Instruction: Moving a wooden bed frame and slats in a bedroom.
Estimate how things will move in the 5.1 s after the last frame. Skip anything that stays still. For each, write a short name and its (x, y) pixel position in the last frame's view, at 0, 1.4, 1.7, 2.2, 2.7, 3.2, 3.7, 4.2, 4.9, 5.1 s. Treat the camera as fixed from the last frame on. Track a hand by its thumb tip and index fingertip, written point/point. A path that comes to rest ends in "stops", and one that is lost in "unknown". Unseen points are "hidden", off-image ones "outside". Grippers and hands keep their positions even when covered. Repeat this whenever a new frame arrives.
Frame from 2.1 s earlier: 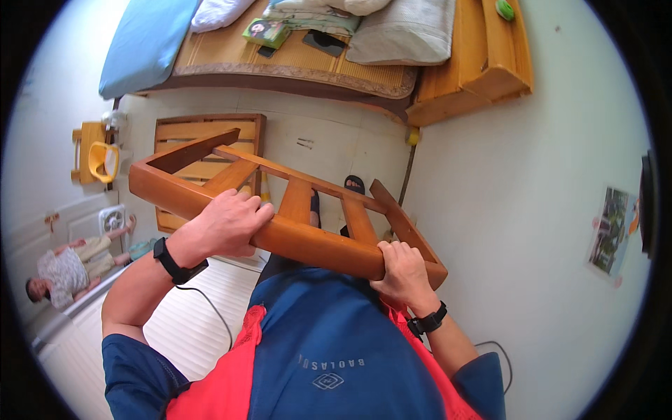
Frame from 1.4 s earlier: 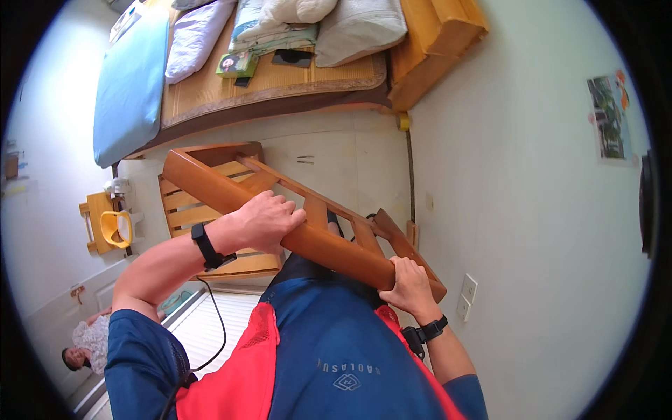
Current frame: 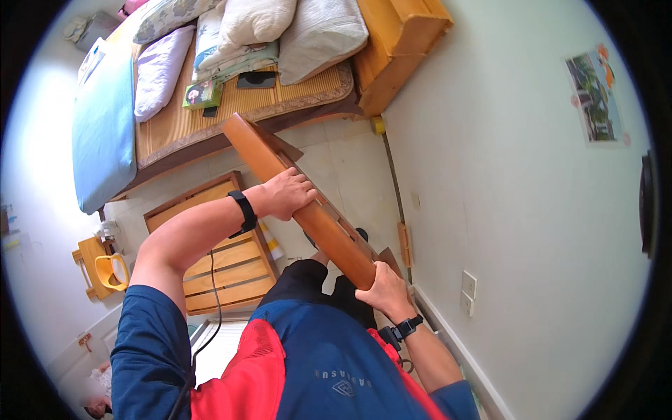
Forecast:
wooden headboard with curved top rail: (315, 210) (284, 309) (266, 322) (281, 299) (269, 298) (242, 291) (219, 289) (210, 297) (209, 301) (218, 283)
left hand: (289, 209)/(306, 197) (332, 349)/(331, 332) (307, 357)/(298, 340) (315, 352)/(301, 340) (317, 351)/(304, 344) (293, 349)/(282, 341) (269, 345)/(259, 337) (255, 347)/(245, 339) (252, 349)/(242, 350) (259, 337)/(253, 339)
right hand: (360, 290)/(375, 266) (297, 317)/(303, 304) (274, 325)/(281, 312) (251, 220)/(274, 209) (246, 247)/(256, 236) (223, 254)/(233, 242) (198, 255)/(209, 243) (185, 259)/(197, 249) (188, 262)/(200, 258) (191, 258)/(201, 255)

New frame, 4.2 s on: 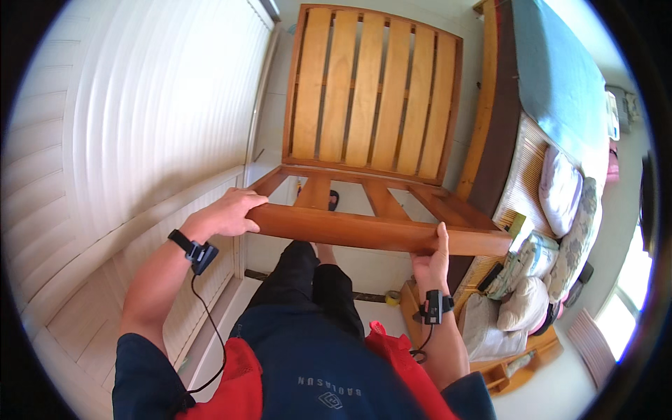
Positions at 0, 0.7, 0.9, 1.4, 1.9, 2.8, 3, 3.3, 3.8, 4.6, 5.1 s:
wooden headboard with curved top rail: (373, 210) (367, 208) (367, 201) (361, 161) (378, 146) (339, 120) (342, 120) (330, 133) (372, 147) stops
slatted wooden bed base: (373, 92) (373, 92) (373, 92) (373, 92) (373, 92) (373, 92) (373, 92) (373, 92) (373, 92) (348, 129) (350, 120)
left hand: (256, 228)/(266, 202) (255, 226)/(251, 198) (286, 262)/(288, 258) (355, 217)/(354, 214) (352, 195)/(354, 192) (319, 166)/(331, 161) (325, 161)/(332, 158) (342, 167)/(346, 167) (354, 176)/(354, 176) (354, 153)/(347, 145) (351, 142)/(347, 138)
right hand: (442, 226)/(433, 226) (438, 229)/(425, 229) (436, 232)/(425, 230) (434, 231)/(421, 222) (428, 238)/(414, 223) (431, 239)/(419, 223) (430, 239)/(417, 224) (423, 234)/(411, 220) (434, 232)/(424, 218) (432, 231)/(421, 217) (430, 233)/(418, 219)

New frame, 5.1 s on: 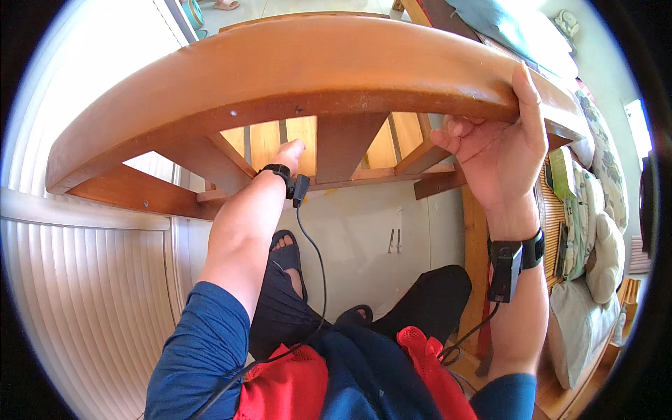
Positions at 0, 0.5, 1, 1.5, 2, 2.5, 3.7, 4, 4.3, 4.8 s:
wooden headboard with curved top rail: (336, 121) (342, 114) (339, 118) (401, 116) stops
slatted wooden bed base: (299, 128) (285, 114) (281, 119) (350, 112) (342, 100) (337, 99) (328, 90) (334, 104) (349, 114) (352, 111)
long metal bolt: (399, 240) (399, 240) (399, 240) (399, 240) (399, 240) (403, 235) (443, 199) (444, 196) (446, 198) (445, 190)
left hand: (304, 144)/(299, 148) (321, 141)/(312, 142) (328, 139)/(320, 138) (318, 144)/(318, 136) (316, 139)/(317, 133) (308, 141)/(310, 137) (305, 138)/(306, 136) (302, 139)/(303, 138) (308, 136)/(309, 135) (313, 137)/(311, 136)
right hand: (527, 74)/(473, 71) (524, 73)/(473, 70) (519, 63)/(474, 64) (553, 141)/(513, 147) (437, 230)/(435, 231) (405, 243)/(405, 242) (444, 212)/(440, 212) (446, 204)/(441, 204) (447, 202)/(443, 201) (447, 191)/(442, 190)

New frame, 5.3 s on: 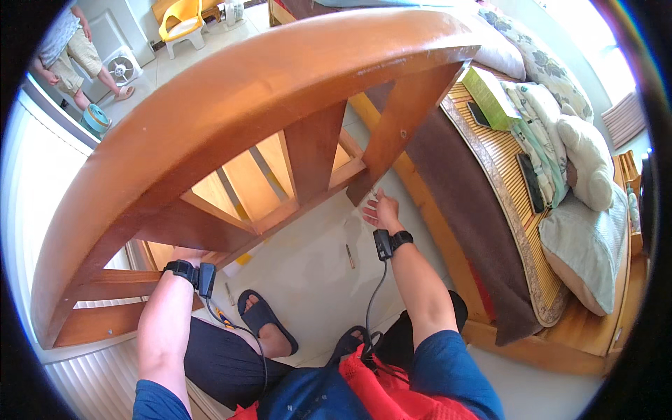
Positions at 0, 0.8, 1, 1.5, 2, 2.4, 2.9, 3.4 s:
wooden headboard with curved top rail: (257, 157) (220, 197) (276, 154) (289, 140) (297, 165) (319, 156) (336, 156) (348, 258)
slatted wooden bed base: (242, 173) (200, 124) (205, 101) (232, 100) (218, 116) (231, 126) (232, 129) (238, 130)
left hand: (207, 214)/(210, 211) (208, 220)/(214, 222) (216, 210)/(219, 217) (227, 210)/(230, 226) (218, 212)/(221, 220) (214, 211)/(216, 218) (215, 212)/(212, 223) (214, 210)/(211, 220)
right hand: (378, 190)/(373, 196) (402, 110)/(405, 102) (403, 114)/(405, 111) (424, 117)/(423, 114) (414, 125)/(415, 118) (409, 134)/(405, 114) (429, 158)/(422, 120) (425, 188)/(419, 184)

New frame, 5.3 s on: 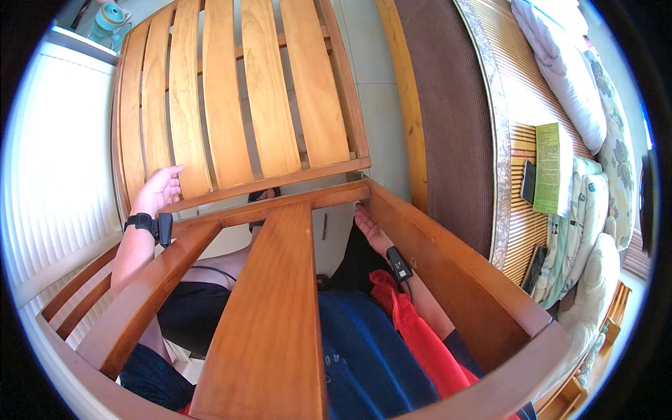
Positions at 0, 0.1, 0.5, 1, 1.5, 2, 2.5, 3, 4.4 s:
wooden headboard with curved top rail: (271, 304) (271, 303) (269, 286) (314, 280) (238, 241) (228, 234) (226, 238) (244, 269) (291, 279)
slatted wooden bed base: (231, 84) (233, 83) (232, 87) (250, 77) hidden hidden hidden (248, 69) (222, 69)
right hand: (377, 204)/(365, 201) (378, 204)/(367, 200) (372, 205)/(365, 202) (367, 203)/(361, 201) (368, 197)/(360, 203) (370, 196)/(362, 204) (368, 194)/(358, 204) (366, 198)/(351, 204) (370, 200)/(361, 203)

